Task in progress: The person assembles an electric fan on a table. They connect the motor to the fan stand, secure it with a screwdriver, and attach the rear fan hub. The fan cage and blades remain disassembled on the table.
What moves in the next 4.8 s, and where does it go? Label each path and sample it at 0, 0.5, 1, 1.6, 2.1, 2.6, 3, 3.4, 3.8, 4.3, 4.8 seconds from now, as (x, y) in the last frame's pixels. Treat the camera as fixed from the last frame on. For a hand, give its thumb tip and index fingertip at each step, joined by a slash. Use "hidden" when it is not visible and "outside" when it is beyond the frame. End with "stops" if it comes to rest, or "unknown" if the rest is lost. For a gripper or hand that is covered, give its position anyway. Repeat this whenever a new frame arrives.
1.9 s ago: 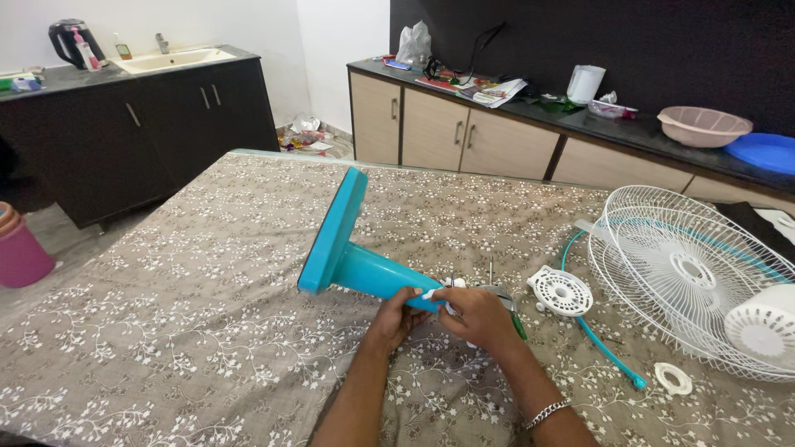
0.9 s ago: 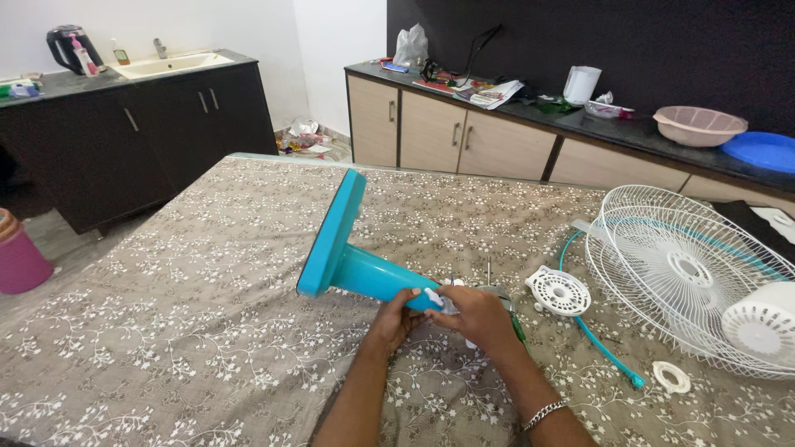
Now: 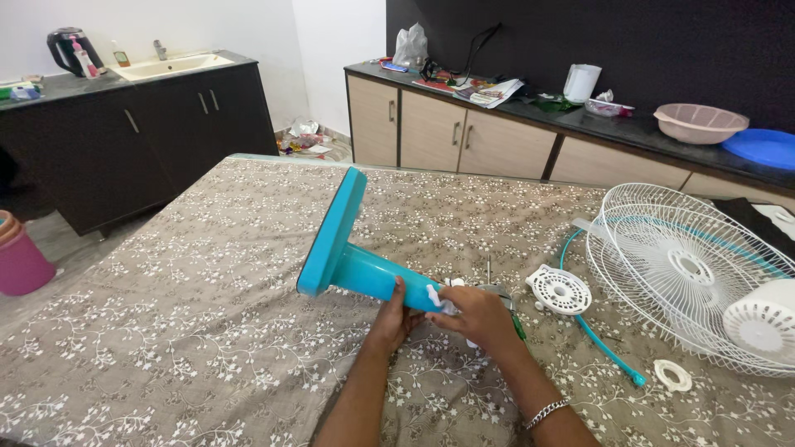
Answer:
right hand: (430, 318)/(441, 296) (456, 297)/(453, 295) (468, 280)/(454, 274) (497, 266)/(487, 254) (448, 306)/(443, 293) (448, 303)/(442, 292) (443, 305)/(442, 298) stops

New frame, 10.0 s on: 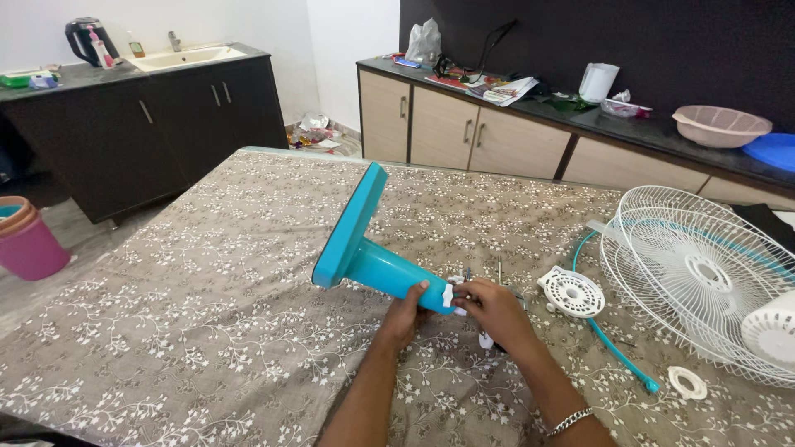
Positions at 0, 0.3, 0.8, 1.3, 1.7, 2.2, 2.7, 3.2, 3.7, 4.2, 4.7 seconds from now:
turquoise fan stand: (374, 261) (371, 262) (373, 262) (377, 258) (374, 258) (376, 249) (362, 266) (366, 282) (364, 281) (360, 277) (358, 276)
metal fan motor: (509, 297) (509, 297) (509, 297) (506, 305) (510, 305) (515, 297) (521, 315) (520, 319) (501, 312) stops
green-handled screwdriver: (531, 330) (531, 330) (531, 330) (531, 330) (531, 330) (531, 330) (531, 330) (531, 330) (528, 326) (532, 272) (473, 268)
left hand: (423, 282)/(428, 282) (422, 282)/(428, 282) (421, 283)/(426, 282) (449, 306)/(443, 279) (451, 301)/(429, 268) (466, 288)/(434, 257) (438, 270)/(409, 261) (442, 281)/(418, 278) (435, 286)/(424, 278) (429, 280)/(419, 276) (429, 281)/(421, 277)
right hand: (454, 302)/(455, 290) (448, 303)/(460, 294) (452, 300)/(459, 290) (492, 347)/(498, 278) (504, 335)/(519, 284) (515, 311)/(522, 279) (525, 274)/(515, 263) (503, 267)/(494, 276) (522, 294)/(522, 290) (529, 278)/(529, 271) (477, 267)/(471, 261)

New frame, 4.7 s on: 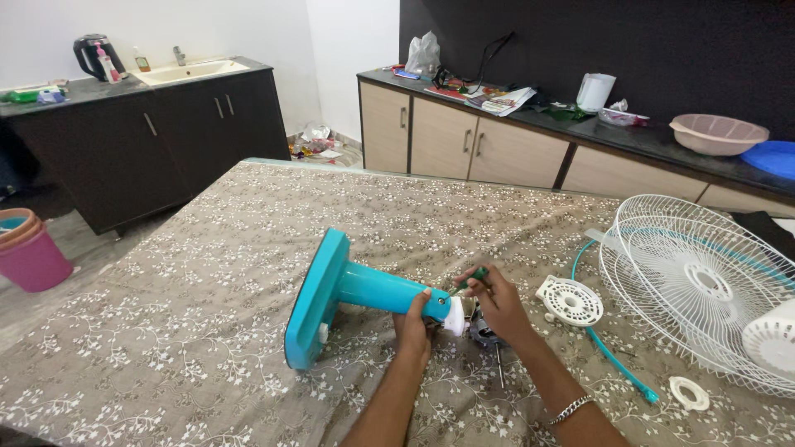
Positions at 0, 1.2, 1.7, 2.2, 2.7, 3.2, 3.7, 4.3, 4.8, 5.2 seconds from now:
right hand: (474, 280)/(468, 274) (465, 282)/(460, 263) (459, 288)/(454, 265) (459, 286)/(456, 258) (459, 285)/(455, 261) (460, 288)/(456, 261) (460, 284)/(460, 254) (462, 290)/(457, 261) (463, 295)/(463, 264) (460, 296)/(462, 265)

